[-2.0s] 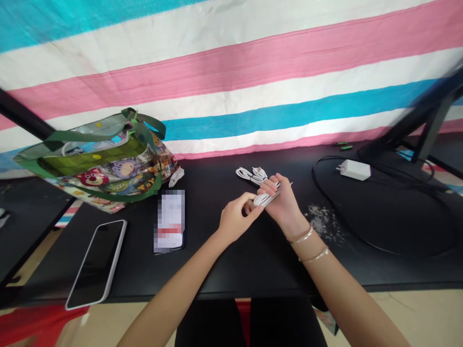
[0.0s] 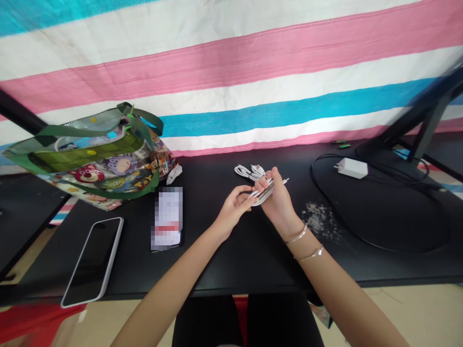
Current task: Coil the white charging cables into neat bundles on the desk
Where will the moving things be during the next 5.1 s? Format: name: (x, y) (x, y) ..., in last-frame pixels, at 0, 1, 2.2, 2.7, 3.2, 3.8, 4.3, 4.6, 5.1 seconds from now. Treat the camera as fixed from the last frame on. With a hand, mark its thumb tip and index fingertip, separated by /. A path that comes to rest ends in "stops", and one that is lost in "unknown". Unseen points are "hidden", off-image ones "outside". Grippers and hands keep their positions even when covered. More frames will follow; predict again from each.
left hand: (258, 197)/(251, 191) (254, 194)/(249, 194) (259, 206)/(252, 196) (261, 205)/(255, 198) (256, 200)/(253, 198) (251, 197)/(254, 200) (255, 196)/(254, 203) (258, 200)/(257, 206) (260, 200)/(258, 200)

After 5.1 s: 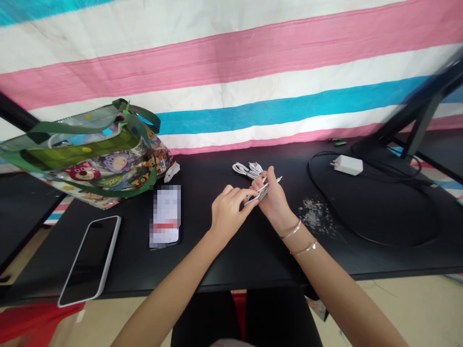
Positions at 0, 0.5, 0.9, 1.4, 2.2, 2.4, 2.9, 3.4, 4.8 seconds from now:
white USB charging cable: (259, 193) (257, 195) (258, 194) (262, 190) (265, 192) (263, 193) (259, 194) (259, 192) (250, 181)
left hand: (257, 197)/(255, 197) (250, 194)/(255, 198) (250, 195)/(255, 199) (255, 198)/(258, 200) (250, 199)/(254, 207) (248, 196)/(250, 206) (250, 196)/(249, 197) (251, 194)/(250, 194) (235, 185)/(239, 183)
right hand: (271, 155)/(263, 176) (264, 158)/(262, 178) (262, 168)/(265, 180) (264, 162)/(267, 176) (262, 164)/(277, 180) (255, 166)/(271, 179) (249, 168)/(265, 175) (254, 161)/(266, 175) (261, 164)/(265, 169)

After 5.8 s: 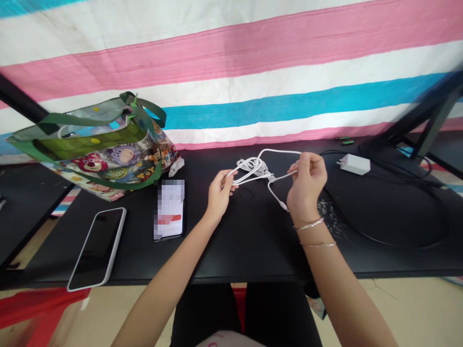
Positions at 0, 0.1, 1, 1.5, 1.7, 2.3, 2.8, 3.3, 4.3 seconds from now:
white USB charging cable: (256, 171) (256, 170) (239, 171) (232, 167) (241, 177) (243, 186) (254, 187) (250, 172) (252, 172)
left hand: (232, 175)/(237, 174) (232, 175)/(238, 175) (220, 171)/(224, 169) (211, 168)/(215, 165) (225, 175)/(231, 171) (235, 180)/(240, 180) (244, 178)/(245, 179) (236, 173)/(238, 172) (231, 173)/(233, 171)
right hand: (304, 149)/(300, 160) (307, 149)/(302, 160) (254, 171)/(253, 179) (247, 178)/(248, 186) (246, 177)/(248, 183) (249, 172)/(248, 179) (242, 182)/(241, 183) (264, 161)/(270, 167) (297, 160)/(303, 162)

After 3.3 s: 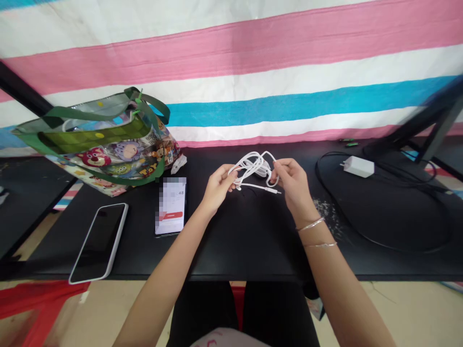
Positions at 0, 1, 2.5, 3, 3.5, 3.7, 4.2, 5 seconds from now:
white USB charging cable: (252, 171) (254, 171) (257, 179) (253, 179) (231, 176) (228, 178) (229, 180) (231, 176)
left hand: (239, 171)/(240, 171) (234, 171)/(236, 170) (249, 181)/(256, 174) (253, 180)/(251, 185) (246, 173)/(242, 176) (243, 173)/(241, 177) (248, 173)/(242, 183) (238, 169)/(237, 178)
right hand: (267, 161)/(273, 167) (301, 161)/(306, 162) (269, 163)/(267, 173) (256, 173)/(256, 171) (243, 185)/(243, 189) (242, 184)/(241, 191) (246, 184)/(243, 188) (258, 167)/(258, 177)

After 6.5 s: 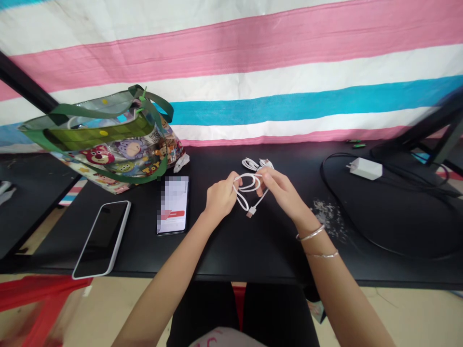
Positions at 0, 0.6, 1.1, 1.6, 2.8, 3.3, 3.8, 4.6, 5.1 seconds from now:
white USB charging cable: (247, 187) (242, 185) (229, 176) (228, 178) (242, 180) (245, 184) (239, 191) (249, 178) (250, 181)
left hand: (237, 181)/(238, 188) (241, 175)/(238, 186) (236, 160)/(233, 176) (245, 165)/(242, 175) (236, 175)/(242, 183) (237, 181)/(242, 187) (235, 186)/(239, 186) (240, 179)/(243, 178) (241, 181)/(245, 183)
right hand: (261, 173)/(257, 185) (261, 173)/(244, 178) (250, 176)/(249, 178) (251, 178)/(246, 180) (248, 180)/(244, 182) (247, 180)/(245, 184) (233, 221)/(233, 198) (259, 168)/(255, 173) (259, 175)/(256, 178)

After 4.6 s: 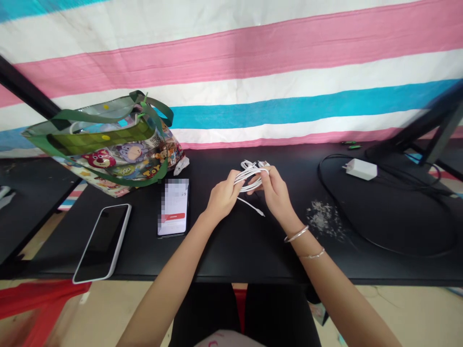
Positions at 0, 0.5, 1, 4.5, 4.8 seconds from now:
right hand: (258, 170)/(254, 175) (258, 177)/(255, 180) (262, 179)/(256, 174) unknown

